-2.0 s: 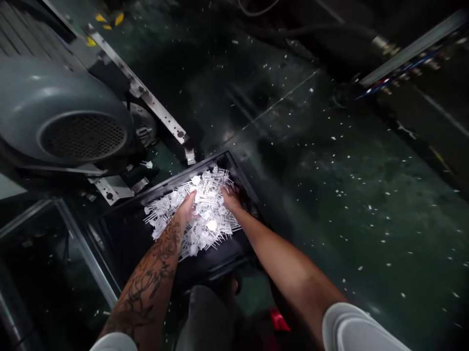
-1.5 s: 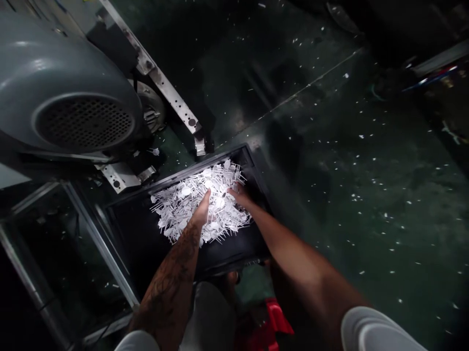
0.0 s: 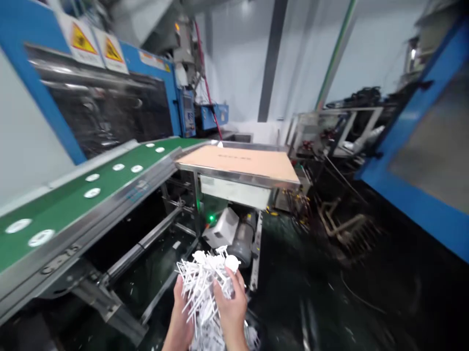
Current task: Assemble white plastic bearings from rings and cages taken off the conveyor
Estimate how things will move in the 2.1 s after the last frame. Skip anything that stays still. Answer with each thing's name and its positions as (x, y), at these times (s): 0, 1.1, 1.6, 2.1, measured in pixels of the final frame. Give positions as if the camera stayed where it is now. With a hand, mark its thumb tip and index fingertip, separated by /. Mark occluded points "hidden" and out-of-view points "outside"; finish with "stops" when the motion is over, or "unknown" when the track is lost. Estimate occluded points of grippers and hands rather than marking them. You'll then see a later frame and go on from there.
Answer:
bunch of white plastic sprues: (206, 280) (236, 129) (236, 144) (237, 157)
left hand: (189, 270)/(194, 272) (231, 106)/(241, 119) (230, 134)/(228, 140) (233, 142)/(229, 145)
right hand: (218, 275)/(223, 267) (241, 117)/(243, 119) (244, 136)/(245, 138) (241, 140)/(240, 139)

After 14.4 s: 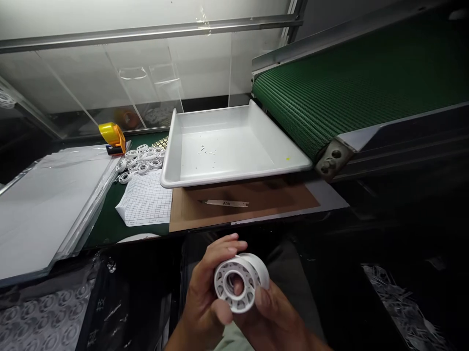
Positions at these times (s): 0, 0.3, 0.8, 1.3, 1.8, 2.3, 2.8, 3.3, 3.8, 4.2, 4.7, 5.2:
stack of white plastic bearing rings: (240, 282) (261, 279) (244, 268) (241, 271) (247, 291) (252, 302) (245, 301) (243, 305) (239, 306) (244, 305) (254, 302) (254, 303)
left hand: (217, 307)/(234, 252) (223, 277)/(231, 246) (244, 288)/(244, 251) (235, 269)/(244, 255) (252, 303)/(240, 262) (266, 337)/(245, 274) (262, 329)/(242, 271) (262, 329)/(242, 275) (265, 332)/(243, 280) (269, 330)/(246, 283) (263, 334)/(244, 279) (258, 322)/(243, 273)
right hand: (253, 299)/(228, 287) (237, 315)/(249, 240) (227, 303)/(224, 278) (222, 302)/(222, 254) (232, 329)/(227, 253) (236, 348)/(224, 260) (232, 343)/(226, 254) (229, 341)/(224, 257) (239, 342)/(223, 262) (226, 347)/(223, 258) (242, 346)/(236, 256) (240, 346)/(236, 256)

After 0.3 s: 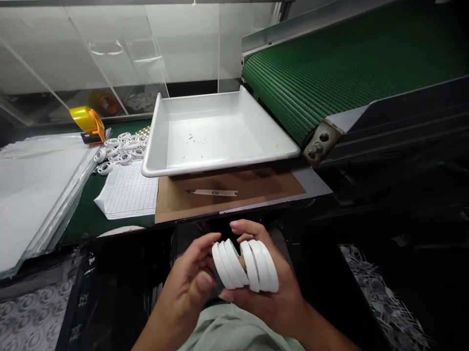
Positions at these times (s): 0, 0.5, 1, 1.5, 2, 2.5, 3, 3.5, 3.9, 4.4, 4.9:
stack of white plastic bearing rings: (245, 265) (229, 255) (226, 258) (232, 277) (236, 288) (230, 286) (227, 291) (223, 292) (228, 291) (238, 288) (237, 289)
left hand: (206, 265)/(218, 235) (227, 275)/(230, 239) (219, 257)/(230, 242) (235, 289)/(226, 249) (249, 319)/(231, 261) (246, 312)/(228, 258) (245, 312)/(228, 262) (248, 315)/(228, 266) (252, 313)/(231, 269) (246, 317)/(230, 266) (241, 307)/(228, 260)
right hand: (220, 302)/(235, 227) (209, 290)/(209, 266) (206, 290)/(208, 243) (215, 315)/(212, 241) (218, 333)/(209, 248) (214, 328)/(211, 242) (211, 327)/(209, 245) (221, 328)/(208, 250) (208, 333)/(209, 246) (224, 331)/(221, 244) (221, 331)/(221, 244)

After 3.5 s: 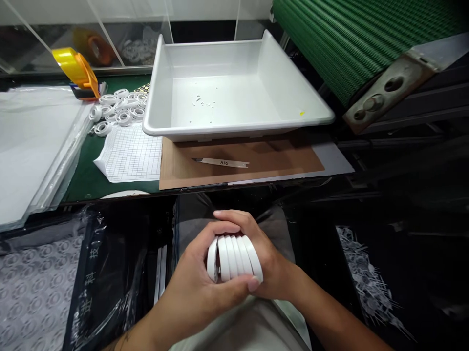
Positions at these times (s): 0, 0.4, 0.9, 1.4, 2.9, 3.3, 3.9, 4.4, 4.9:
stack of white plastic bearing rings: (234, 258) (241, 258) (252, 255) (252, 257) (221, 267) (175, 264) (146, 287) (168, 294) (201, 281)
small craft knife: (223, 163) (223, 163) (223, 163) (223, 163) (223, 163) (223, 163) (214, 161) (223, 170) (255, 293)
left hand: (260, 281)/(239, 234) (265, 280)/(244, 237) (258, 283)/(242, 234) (256, 273)/(241, 228) (240, 298)/(235, 234) (206, 279)/(171, 230) (177, 342)/(158, 250) outside/(183, 258) (197, 322)/(221, 233)
right hand: (235, 292)/(219, 217) (219, 295)/(219, 214) (237, 294)/(235, 211) (234, 295)/(235, 211) (232, 270)/(215, 266) (194, 240)/(185, 291) (212, 163)/(211, 160) (215, 169)/(215, 171) outside/(199, 285)

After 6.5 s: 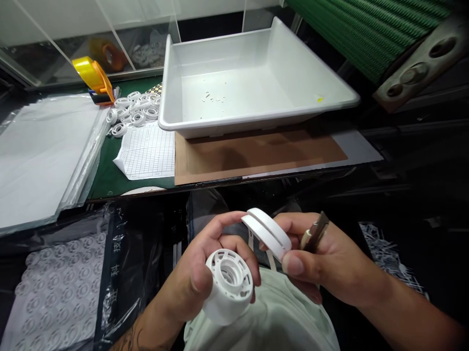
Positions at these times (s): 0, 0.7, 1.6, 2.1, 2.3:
stack of white plastic bearing rings: (227, 285) (217, 268) (202, 271) (209, 276) (210, 277)
small craft knife: (315, 233) (278, 179) (238, 248) (247, 264) (247, 264)
pair of white plastic bearing rings: (267, 232) (256, 169) (235, 150) stops
left hand: (189, 266)/(250, 218) (253, 324)/(230, 213) (210, 341)/(217, 233) outside/(218, 231) outside/(218, 230)
right hand: (280, 263)/(276, 269) (243, 185)/(251, 188) (247, 257)/(219, 249) (242, 270)/(216, 232) (243, 273)/(215, 235)

